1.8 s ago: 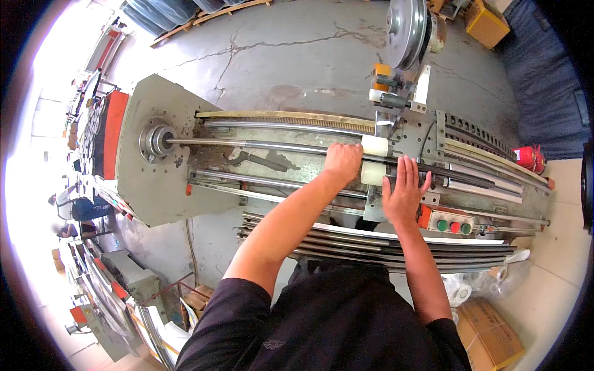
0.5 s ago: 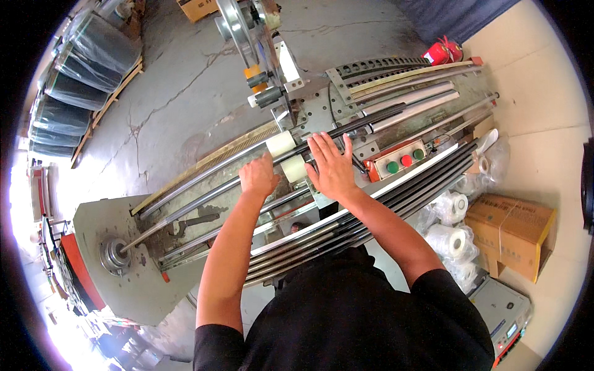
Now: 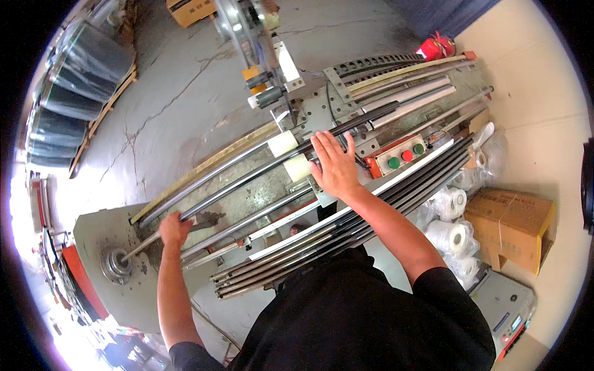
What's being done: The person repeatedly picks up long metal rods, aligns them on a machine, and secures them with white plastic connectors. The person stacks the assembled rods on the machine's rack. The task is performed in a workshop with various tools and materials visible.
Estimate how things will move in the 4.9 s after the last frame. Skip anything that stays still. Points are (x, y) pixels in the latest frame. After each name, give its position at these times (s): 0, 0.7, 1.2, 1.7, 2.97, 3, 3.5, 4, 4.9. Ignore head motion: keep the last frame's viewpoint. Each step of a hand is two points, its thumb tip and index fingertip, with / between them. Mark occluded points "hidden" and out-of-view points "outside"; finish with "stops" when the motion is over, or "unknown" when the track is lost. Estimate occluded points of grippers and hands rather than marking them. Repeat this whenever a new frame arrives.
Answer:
long metal rod with dark wrapping: (252, 173) (259, 165) (254, 167) (228, 179) (208, 205) (208, 204) (230, 196) (231, 195) (231, 202)
left hand: (191, 222)/(181, 220) (252, 187)/(238, 181) (234, 193)/(223, 186) (169, 230)/(159, 228) (191, 225)/(183, 223) (186, 227)/(179, 226) (215, 219)/(203, 213) (283, 179)/(273, 168) (263, 199)/(247, 192)
right hand: (313, 163)/(316, 138) (304, 163)/(309, 138) (303, 161)/(308, 138) (299, 158)/(304, 134) (320, 160)/(322, 137) (321, 160)/(323, 137) (313, 171)/(315, 146) (312, 172)/(313, 147) (317, 175)/(318, 149)

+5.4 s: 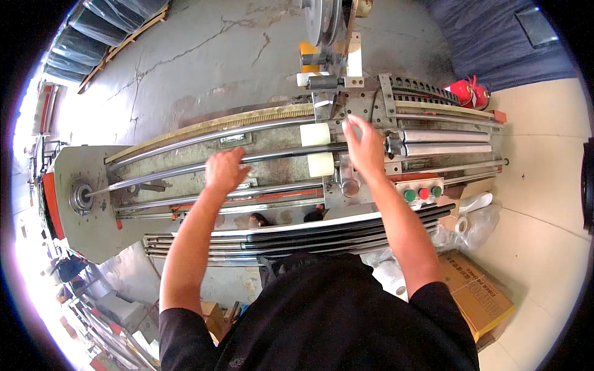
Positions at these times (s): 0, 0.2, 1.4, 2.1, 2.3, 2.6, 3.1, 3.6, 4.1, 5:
long metal rod with dark wrapping: (227, 162) (227, 163) (220, 168) (210, 168) (212, 168) (209, 169) (212, 170) (211, 168) (211, 168) (200, 173)
small piece of white tape: hidden hidden hidden hidden hidden hidden hidden hidden (357, 206) (309, 163)
left hand: (248, 169)/(241, 157) (202, 174)/(196, 168) (305, 168)/(299, 155) (305, 168)/(301, 151) (305, 168)/(300, 150) (305, 165)/(298, 149) (304, 168)/(300, 122) (312, 154)/(306, 127) (308, 154)/(304, 131) (309, 155)/(307, 162)
right hand: (343, 126)/(350, 117) (318, 107)/(321, 111) (320, 107)/(322, 118) (340, 190)/(334, 192) (340, 206)/(334, 207) (338, 226)/(337, 228) (365, 199)/(358, 184) (360, 193)/(352, 182) (356, 213)/(365, 205) (307, 169)/(318, 164)

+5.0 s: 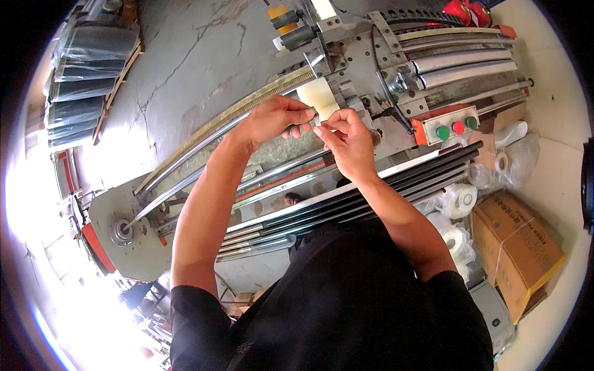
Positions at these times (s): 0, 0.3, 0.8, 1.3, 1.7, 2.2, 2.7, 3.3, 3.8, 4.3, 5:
long metal rod with dark wrapping: (204, 171) (206, 167) (216, 169) (217, 166) (219, 168) (218, 169) (224, 165) (220, 166) (218, 170) (224, 169) (236, 153)
small piece of white tape: (316, 122) (320, 124) (310, 98) (317, 108) (329, 127) (314, 103) (329, 148) (379, 154) hidden hidden hidden
left hand: (313, 114)/(314, 122) (315, 112)/(316, 120) (304, 113)/(304, 112) (305, 112)/(305, 112) (306, 116)/(304, 115) (306, 116)/(305, 114) (323, 116)/(319, 127) (319, 118)/(311, 126) (316, 120)/(310, 130) (323, 127)/(315, 126) (156, 192)/(159, 193)
right hand: (316, 129)/(328, 121) (321, 134)/(333, 124) (326, 82)/(320, 90) (344, 93)/(331, 104) (341, 110)/(335, 121) (327, 78)/(320, 92) (318, 129)/(315, 137) (380, 161)/(380, 151) (376, 152)/(373, 141) (261, 155)/(255, 141) (273, 124)/(280, 132)

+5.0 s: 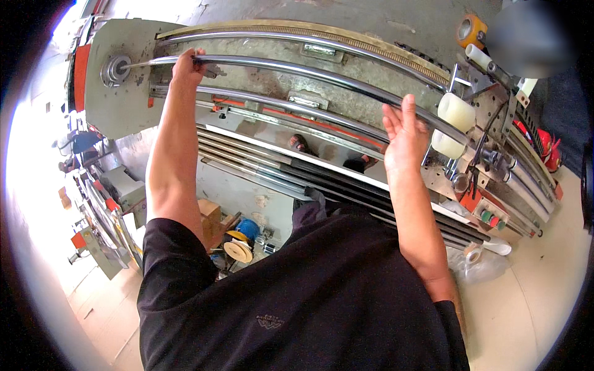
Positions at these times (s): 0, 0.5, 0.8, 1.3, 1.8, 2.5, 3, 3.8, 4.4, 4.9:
long metal rod with dark wrapping: (306, 71) (311, 150) (309, 193) (307, 191) (303, 189) (265, 172) stops
left hand: (192, 48)/(194, 51) (308, 135)/(313, 136) (331, 189)/(331, 190) (322, 184)/(321, 186) (321, 182)/(319, 191) (314, 184)/(311, 198) (282, 178)/(285, 188) (214, 138)/(215, 137) (188, 120)/(191, 121) (195, 123)/(197, 120)
right hand: (411, 98)/(402, 107) (503, 227)/(496, 218) (481, 242)/(475, 237) (457, 237)/(451, 235) (458, 228)/(451, 232) (444, 224)/(446, 217) (363, 191)/(371, 181) (342, 163)/(343, 157) (322, 161)/(323, 156) (318, 174)/(321, 167)

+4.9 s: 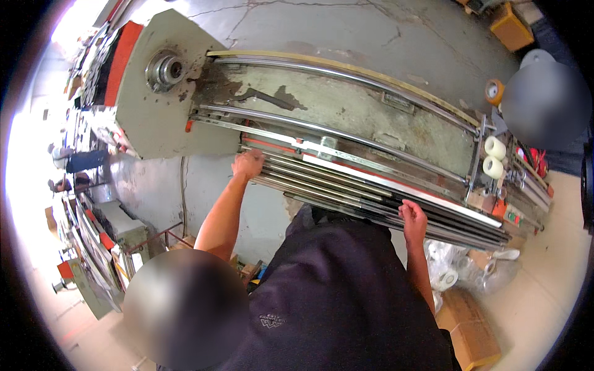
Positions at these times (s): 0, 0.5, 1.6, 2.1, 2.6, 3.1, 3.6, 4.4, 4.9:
long metal rod with dark wrapping: (362, 183) (362, 183) (386, 192) (386, 192) (392, 197) (399, 194) (480, 193) (512, 170) (507, 163)
left hand: (263, 156)/(260, 154) (274, 166)/(267, 153) (265, 164)/(262, 154) (259, 163)/(256, 154) (252, 167)/(251, 156) (246, 156)/(253, 145) (335, 151)/(330, 141) (409, 124)/(405, 116) (395, 113)/(396, 104)
right hand: (404, 206)/(403, 201) (400, 204)/(400, 199) (407, 212)/(414, 200) (404, 211)/(411, 198) (408, 207)/(410, 202) (416, 205)/(417, 201) (490, 199)/(490, 194) (510, 178)/(510, 173) (506, 174)/(507, 167)

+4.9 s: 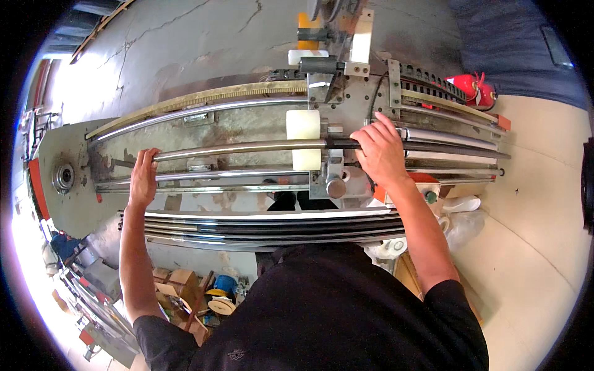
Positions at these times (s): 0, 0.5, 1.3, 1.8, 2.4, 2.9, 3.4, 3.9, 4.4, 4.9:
long metal rod with dark wrapping: (320, 144) (324, 142) (326, 149) (326, 157) (325, 160) (324, 164) (326, 165) (326, 167) (325, 168) (325, 161)
strip of clear wrapping film: hidden hidden (311, 91) hidden hidden hidden (294, 83) (283, 95) (292, 117) (308, 143)
left hand: (154, 162)/(156, 150) (160, 158)/(162, 142) (316, 93)/(306, 96) (312, 7)/(299, 2) outside (303, 75)/(303, 67) (291, 85)/(294, 87) (270, 114)/(272, 117) (288, 148)/(284, 153) (306, 182)/(303, 177)
right hand: (362, 145)/(356, 137) (365, 142)/(360, 135) (366, 150)/(361, 142) (367, 154)/(361, 146) (367, 157)/(362, 150) (368, 162)/(362, 153) (368, 163)/(363, 154) (368, 166)/(363, 156) (366, 166)/(362, 156) (367, 160)/(362, 151)

